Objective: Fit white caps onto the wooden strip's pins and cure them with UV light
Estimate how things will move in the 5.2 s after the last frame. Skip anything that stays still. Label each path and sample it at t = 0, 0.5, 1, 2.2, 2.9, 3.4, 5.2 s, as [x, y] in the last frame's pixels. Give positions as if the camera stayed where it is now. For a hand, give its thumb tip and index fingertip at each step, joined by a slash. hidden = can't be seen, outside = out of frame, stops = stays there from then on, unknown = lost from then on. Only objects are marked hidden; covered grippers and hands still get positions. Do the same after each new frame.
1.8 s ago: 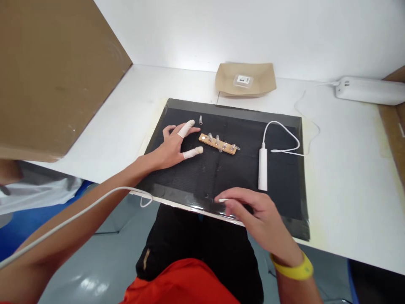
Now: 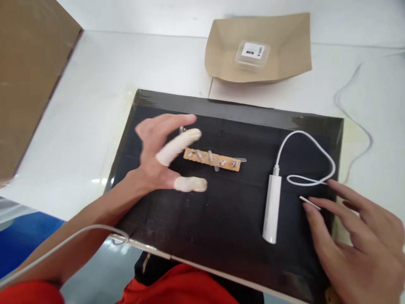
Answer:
clear plastic nail tip: [217, 167] [217, 167] hidden hidden hidden [208, 183] hidden
left hand: [202, 187]/[200, 135] [214, 196]/[203, 158] [222, 171]/[211, 166] [219, 166]/[216, 170] [206, 183]/[208, 183] [207, 192]/[205, 182] [204, 183]/[208, 184]

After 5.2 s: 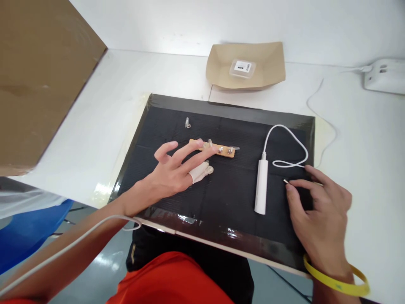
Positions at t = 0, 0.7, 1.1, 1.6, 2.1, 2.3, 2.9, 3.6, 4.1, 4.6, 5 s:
left hand: [205, 168]/[208, 167] [228, 140]/[219, 139] [223, 140]/[230, 134] [219, 136]/[221, 138] [232, 140]/[223, 139] [221, 158]/[218, 142] [222, 158]/[220, 148] [223, 152]/[220, 150] [223, 153]/[220, 148] [156, 117]/[214, 90] unknown
right hand: [289, 183]/[288, 183] [289, 183]/[289, 182] [290, 183]/[289, 183] [290, 183]/[289, 182] [291, 184]/[289, 183] [290, 183]/[288, 183] [289, 184]/[288, 183] [290, 183]/[289, 183] [291, 183]/[288, 183] [289, 184]/[288, 182] [286, 181]/[284, 172]

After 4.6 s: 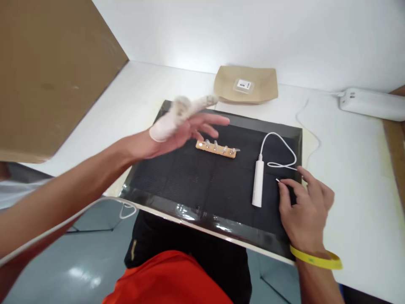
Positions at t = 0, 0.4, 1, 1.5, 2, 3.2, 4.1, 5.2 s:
small white stick: [278, 181] [277, 179] [272, 174] [268, 168] [369, 159] [335, 205] hidden hidden
clear plastic nail tip: hidden [181, 132] [160, 134] [197, 140] [225, 144] hidden hidden hidden
right hand: [281, 182]/[281, 181] [279, 180]/[277, 173] [280, 181]/[278, 179] [273, 171]/[269, 162] [389, 153]/[391, 155] [342, 199]/[342, 198] [280, 205]/[279, 199] [276, 204]/[274, 197]

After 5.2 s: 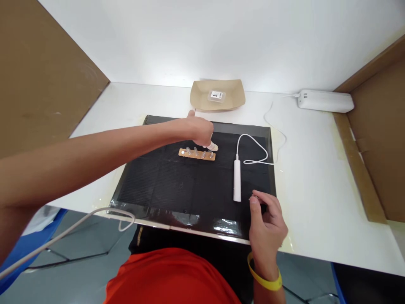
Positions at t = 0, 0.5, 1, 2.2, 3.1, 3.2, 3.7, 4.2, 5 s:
left hand: [208, 146]/[201, 144] [207, 148]/[204, 142] [211, 148]/[212, 141] [203, 145]/[208, 151] [198, 142]/[206, 150] [198, 143]/[207, 151] [203, 143]/[210, 150] [201, 144]/[209, 150] [211, 135]/[218, 136]

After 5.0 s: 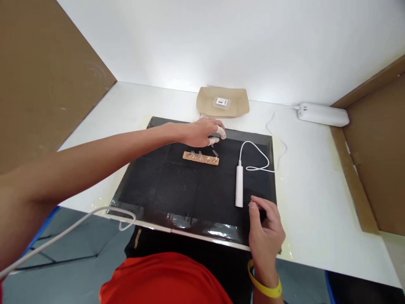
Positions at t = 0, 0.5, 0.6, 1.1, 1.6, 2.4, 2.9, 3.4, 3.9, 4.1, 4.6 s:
small white stick: hidden [260, 196] [258, 195] [250, 197] stops
clear plastic nail tip: hidden [201, 143] [198, 146] [207, 151] [212, 157] [190, 166] [193, 169] [190, 169] hidden hidden hidden
left hand: [216, 140]/[222, 141] [205, 134]/[210, 115] [199, 134]/[204, 113] [205, 136]/[204, 91] [217, 142]/[207, 91] [188, 109]/[172, 78] [175, 104]/[167, 86] [177, 106]/[166, 84] [177, 105]/[170, 86] [178, 106]/[173, 87] [181, 106]/[174, 87]
right hand: [252, 203]/[250, 198] [257, 200]/[251, 195] [258, 201]/[251, 195] [245, 192]/[247, 182] [204, 154]/[208, 147] [200, 175]/[200, 172] [198, 172]/[198, 173] [196, 173]/[197, 172] [196, 171]/[192, 170] [196, 169]/[193, 171] [206, 173]/[205, 175]

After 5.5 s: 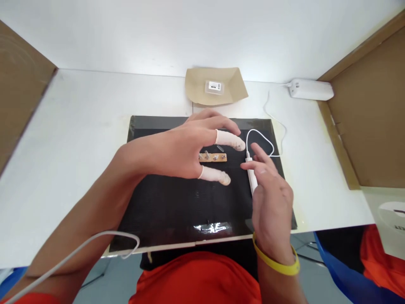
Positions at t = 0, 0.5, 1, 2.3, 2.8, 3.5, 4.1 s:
clear plastic nail tip: hidden [218, 172] [214, 182] [217, 174] [215, 157] stops
left hand: [228, 177]/[242, 154] [184, 128]/[184, 113] [182, 142]/[183, 128] stops
right hand: [254, 165]/[240, 167] [219, 172]/[223, 172] [216, 189]/[214, 188] [216, 179]/[218, 174] [217, 158]/[219, 153] [218, 159]/[220, 155] [225, 160]/[226, 156]

